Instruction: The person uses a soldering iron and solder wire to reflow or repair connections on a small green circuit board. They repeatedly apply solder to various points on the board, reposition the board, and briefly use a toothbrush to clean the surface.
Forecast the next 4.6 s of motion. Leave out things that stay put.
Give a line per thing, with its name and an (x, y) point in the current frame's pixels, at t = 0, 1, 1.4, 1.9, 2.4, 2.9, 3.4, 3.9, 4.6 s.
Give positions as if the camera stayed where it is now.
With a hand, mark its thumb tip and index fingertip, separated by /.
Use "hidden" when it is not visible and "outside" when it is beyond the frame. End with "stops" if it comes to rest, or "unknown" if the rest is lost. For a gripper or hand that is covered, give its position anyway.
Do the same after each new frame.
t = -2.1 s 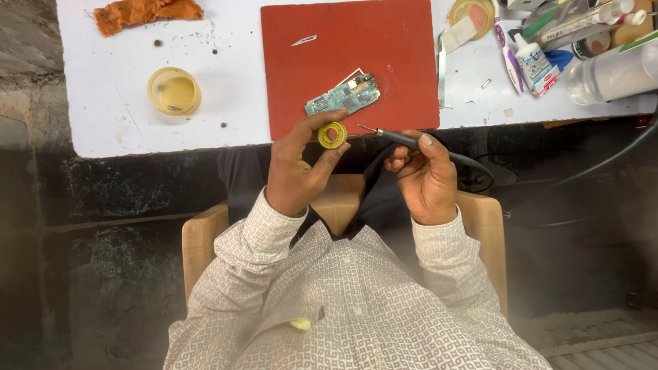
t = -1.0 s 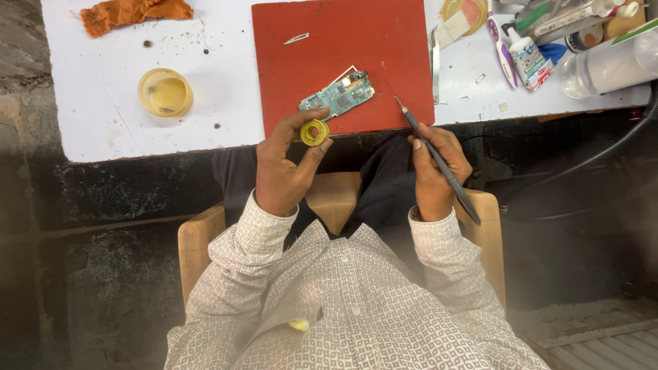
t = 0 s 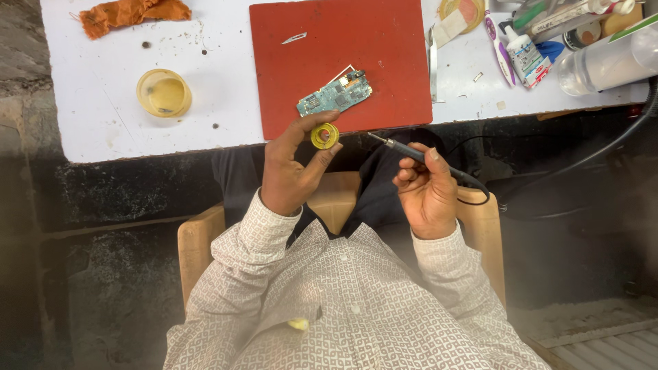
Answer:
yellow solder wire spool: (325, 136) (329, 138) (329, 138) (327, 138) (327, 138) (291, 113) (224, 83) stops
dark grey soldering iron: (422, 157) (412, 157) (412, 157) (410, 157) (410, 158) (413, 156) (416, 156) (418, 158) (382, 152)
left hand: (337, 146)/(331, 116) (341, 151)/(333, 121) (340, 150)/(332, 121) (339, 150)/(331, 120) (339, 150)/(332, 120) (305, 126)/(289, 103) (234, 90)/(213, 67) (316, 116)/(299, 90) (317, 117)/(313, 91)
right hand: (435, 154)/(418, 148) (423, 153)/(409, 148) (424, 155)/(408, 148) (420, 155)/(407, 148) (420, 155)/(407, 148) (425, 151)/(408, 148) (426, 152)/(410, 146) (425, 153)/(413, 147) (370, 140)/(367, 128)

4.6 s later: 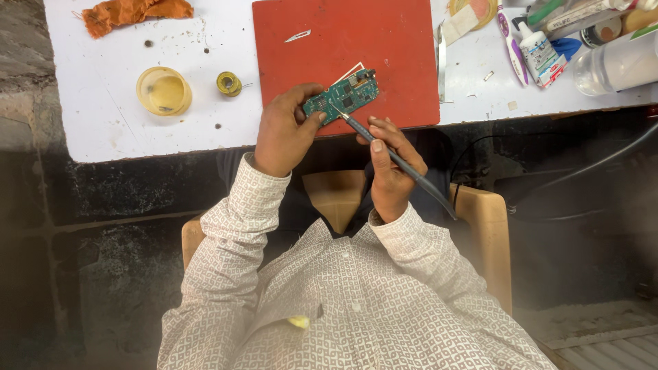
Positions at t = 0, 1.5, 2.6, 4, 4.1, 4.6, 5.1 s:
dark grey soldering iron: (388, 153) (376, 151) (375, 153) (371, 160) stops
right hand: (375, 140)/(372, 128) (361, 137)/(362, 130) (359, 141)/(360, 133) (355, 146)/(357, 138) stops

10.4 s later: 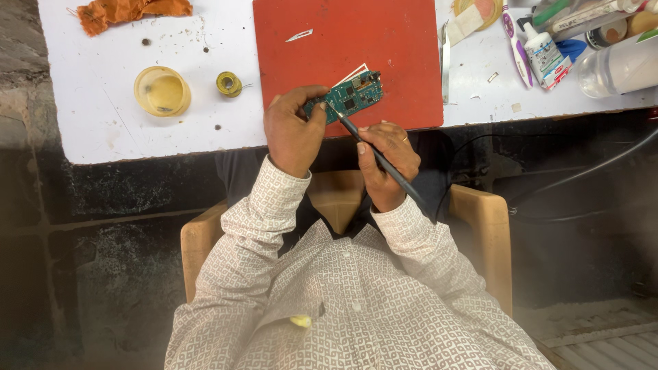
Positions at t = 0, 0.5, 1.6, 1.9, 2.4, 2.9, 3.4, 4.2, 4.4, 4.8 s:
dark grey soldering iron: (375, 154) (375, 155) (376, 156) (378, 155) (415, 149) (412, 142) (380, 152) (369, 149) stops
left hand: (319, 106)/(323, 91) (320, 106)/(324, 91) (320, 106)/(324, 91) (320, 105)/(324, 91) (321, 105)/(325, 87) (318, 99)/(321, 79) stops
right hand: (360, 142)/(362, 133) (360, 143)/(362, 134) (359, 144)/(362, 134) (364, 145)/(364, 137) (416, 140)/(405, 130) (422, 133)/(404, 126) (364, 141)/(366, 129) (355, 135)/(358, 125) stops

